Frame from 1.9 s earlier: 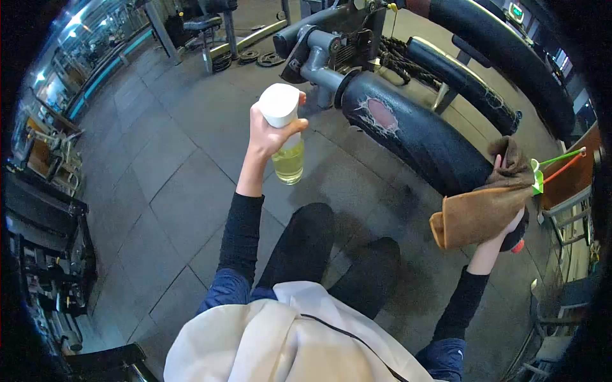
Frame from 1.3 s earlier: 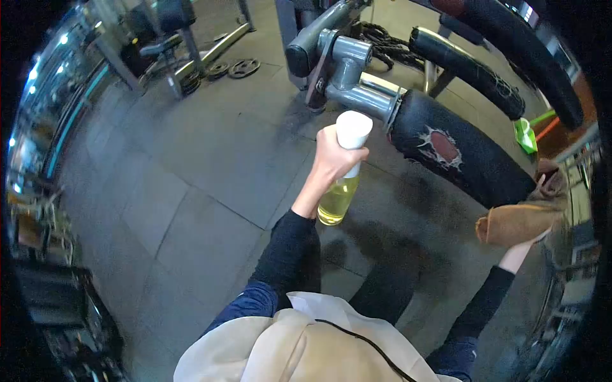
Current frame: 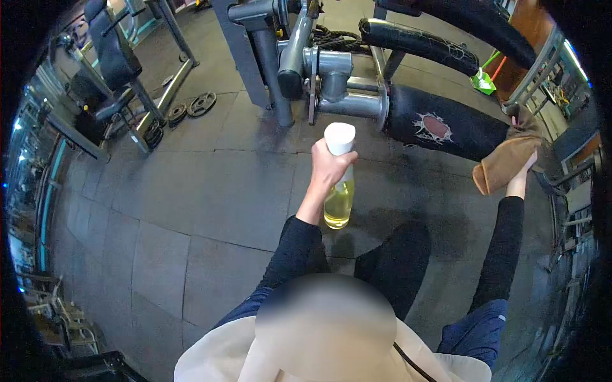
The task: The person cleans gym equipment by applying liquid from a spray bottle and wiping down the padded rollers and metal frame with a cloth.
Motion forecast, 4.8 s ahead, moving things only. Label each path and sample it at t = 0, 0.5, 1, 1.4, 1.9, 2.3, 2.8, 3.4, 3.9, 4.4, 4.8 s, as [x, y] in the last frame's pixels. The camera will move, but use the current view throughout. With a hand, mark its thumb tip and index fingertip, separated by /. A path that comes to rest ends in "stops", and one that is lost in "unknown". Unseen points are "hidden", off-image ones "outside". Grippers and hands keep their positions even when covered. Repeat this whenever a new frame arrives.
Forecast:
spray bottle with yellow liquid: [338, 177] [322, 190] [298, 220] [304, 233] [313, 227] [301, 218] [296, 218] [296, 227] [306, 237] [343, 176] [343, 163]
brown cleaning cloth: [508, 155] [405, 123] [355, 101] [354, 128] [356, 112] [349, 119] [358, 123] [357, 107] [343, 138] [372, 209] [368, 196]
left hand: [351, 152]/[350, 144] [335, 182]/[336, 161] [313, 224]/[315, 196] [319, 240]/[324, 211] [330, 241]/[339, 213] [317, 230]/[324, 202] [308, 226]/[316, 198] [315, 239]/[318, 205] [323, 244]/[328, 216] [354, 155]/[354, 142] [349, 150]/[346, 132]
right hand: [539, 144]/[533, 122] [356, 128]/[365, 107] [341, 112]/[350, 91] [352, 120]/[361, 110] [360, 99]/[354, 88] [380, 100]/[363, 87] [345, 113]/[348, 99] [370, 87]/[357, 82] [341, 140]/[345, 124] [381, 204]/[375, 198] [376, 195]/[365, 190]

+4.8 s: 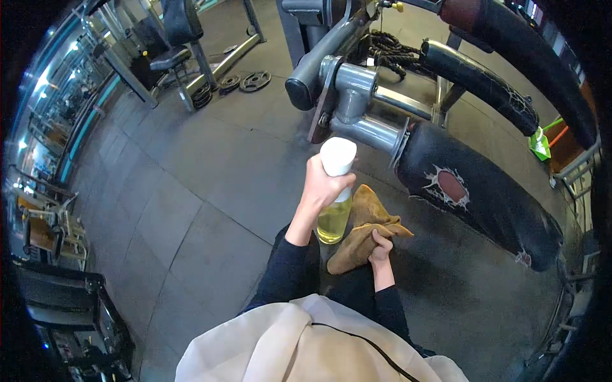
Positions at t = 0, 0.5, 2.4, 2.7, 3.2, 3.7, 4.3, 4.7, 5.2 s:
spray bottle with yellow liquid: [336, 191] [347, 179] [295, 191] [295, 183] [291, 185] [290, 190] [298, 195] [299, 198] [331, 194]
brown cleaning cloth: [366, 229] [360, 234] [362, 165] [381, 161] [358, 161] [345, 159] [339, 164] [360, 204] [374, 203]
left hand: [347, 179]/[352, 159] [362, 166]/[360, 153] [304, 190]/[305, 175] [304, 181]/[304, 167] [300, 184]/[299, 169] [299, 188]/[298, 172] [306, 195]/[305, 176] [314, 200]/[314, 178] [342, 180]/[336, 166]
right hand: [374, 231]/[366, 222] [369, 225]/[358, 217] [349, 236]/[364, 228] [358, 247]/[369, 242] [384, 174]/[378, 145] [388, 141]/[371, 121] [341, 158]/[325, 147] [382, 199]/[373, 187] [396, 203]/[386, 189]

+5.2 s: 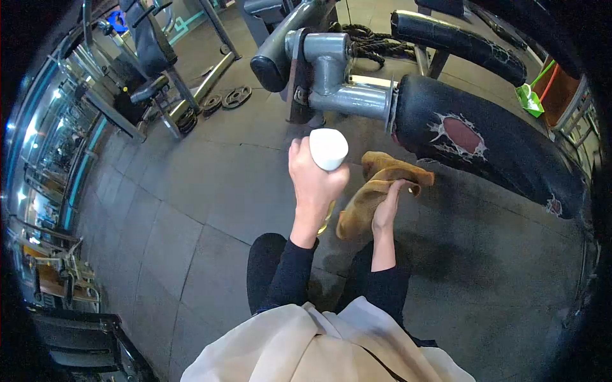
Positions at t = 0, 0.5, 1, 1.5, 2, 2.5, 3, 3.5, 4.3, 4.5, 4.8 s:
spray bottle with yellow liquid: [325, 180] [317, 174] [332, 156] [342, 143] [337, 148] [291, 198] [280, 189] [293, 188] [295, 186] [300, 187] [307, 191]
brown cleaning cloth: [378, 186] [381, 181] [376, 180] [378, 178] [385, 183] [406, 175] [324, 75] [351, 93] [333, 67] [328, 84] [340, 95]
left hand: [335, 161]/[324, 147] [327, 150]/[314, 136] [342, 125]/[327, 111] [358, 113]/[351, 101] [356, 126]/[348, 108] [302, 191]/[297, 172] [289, 184]/[284, 167] [301, 183]/[296, 165] [304, 181]/[298, 165] [310, 181]/[305, 165] [316, 184]/[312, 168]
right hand: [403, 180]/[388, 169] [396, 177]/[380, 168] [384, 175]/[371, 168] [385, 178]/[371, 168] [397, 181]/[388, 173] [392, 266]/[400, 248] [326, 68]/[333, 39] [322, 32]/[338, 37] [320, 68]/[337, 54] [316, 30]/[340, 34] [331, 20]/[343, 30]

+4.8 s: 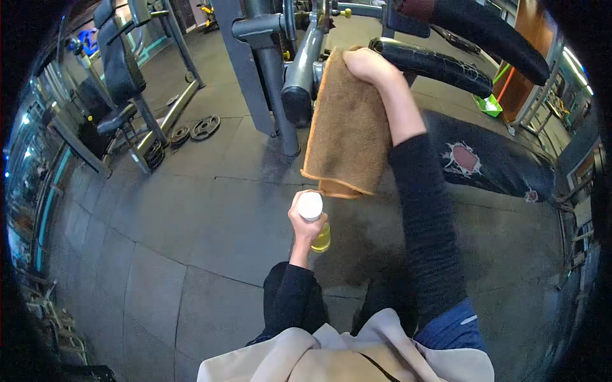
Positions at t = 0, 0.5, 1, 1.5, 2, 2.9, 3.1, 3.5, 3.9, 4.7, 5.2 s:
spray bottle with yellow liquid: [315, 222] [310, 220] [308, 222] [308, 219] [310, 220] [307, 221] [310, 222] [309, 225] [310, 226] [292, 227] [300, 232]
brown cleaning cloth: [348, 126] [360, 118] [337, 134] [356, 110] [346, 129] [366, 122] [348, 123] [354, 124] [347, 123] [352, 159] [342, 190]
left hand: [323, 214]/[317, 199] [321, 212]/[313, 197] [317, 215]/[310, 198] [317, 212]/[310, 198] [320, 214]/[313, 197] [316, 213]/[310, 198] [318, 216]/[313, 199] [318, 218]/[312, 201] [320, 219]/[312, 201] [300, 221]/[295, 191] [309, 230]/[304, 190]
right hand: [345, 52]/[350, 62] [339, 133]/[348, 109] [337, 53]/[342, 59] [333, 99]/[347, 95] [336, 62]/[352, 70] [339, 126]/[345, 108] [338, 66]/[351, 71] [333, 53]/[341, 59] [332, 92]/[337, 93] [340, 183]/[333, 172] [355, 173]/[340, 161]

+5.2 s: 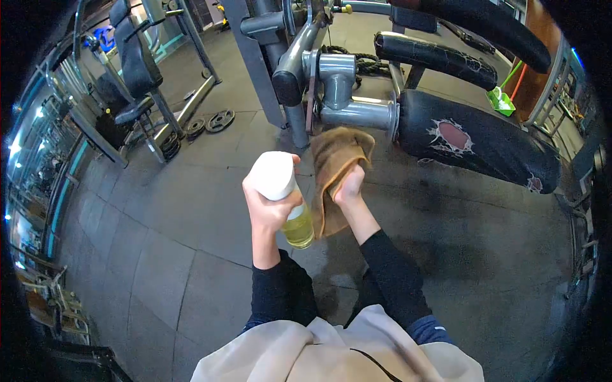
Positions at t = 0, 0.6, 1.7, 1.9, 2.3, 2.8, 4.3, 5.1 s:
spray bottle with yellow liquid: [286, 201] [284, 197] [223, 81] [236, 76] [242, 63] [245, 74] [249, 91] [239, 90]
brown cleaning cloth: [338, 172] [340, 175] [322, 184] [327, 182] [328, 180] [343, 201] [313, 198] [331, 197]
left hand: [295, 199]/[291, 162] [292, 189]/[290, 153] [244, 30]/[260, 33] [272, 29]/[282, 32] [279, 27]/[289, 31] [283, 33]/[287, 37] [268, 65]/[274, 65] [257, 75]/[261, 68]
right hand: [351, 156]/[337, 144] [333, 186]/[327, 175] [323, 185]/[319, 170] [327, 184]/[322, 167] [329, 185]/[323, 168] [348, 208]/[344, 192] [326, 206]/[328, 191] [346, 209]/[360, 187]

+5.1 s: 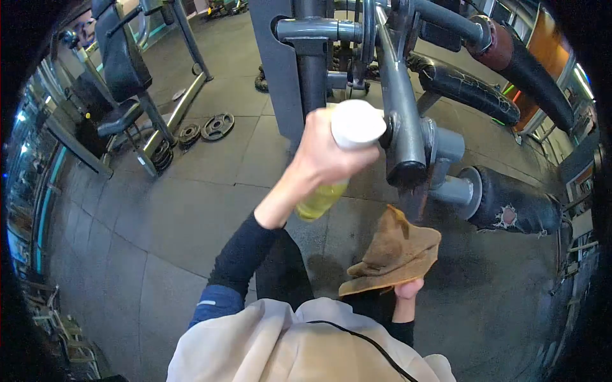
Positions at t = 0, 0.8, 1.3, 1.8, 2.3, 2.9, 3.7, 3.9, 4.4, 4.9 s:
spray bottle with yellow liquid: [338, 160] [357, 233] [320, 226] [294, 243] [291, 233] [292, 242] [298, 241] stops
brown cleaning cloth: [396, 255] [450, 261] [424, 219] [396, 161] [390, 166] [404, 159] [402, 160] [399, 157] [408, 141] [393, 166]
left hand: [369, 147]/[369, 133] [390, 232]/[386, 207] [333, 224]/[331, 204] [302, 237]/[301, 222] [295, 228]/[296, 215] [299, 235]/[298, 225] [306, 236]/[304, 225] stops
right hand: [413, 270]/[421, 245] [425, 291]/[452, 267] [392, 236]/[437, 209] [371, 155]/[414, 146] [367, 165]/[395, 146] [387, 71]/[397, 77] [386, 103]/[408, 107] [382, 92]/[396, 94] [380, 61]/[387, 69] [391, 137]/[405, 112]

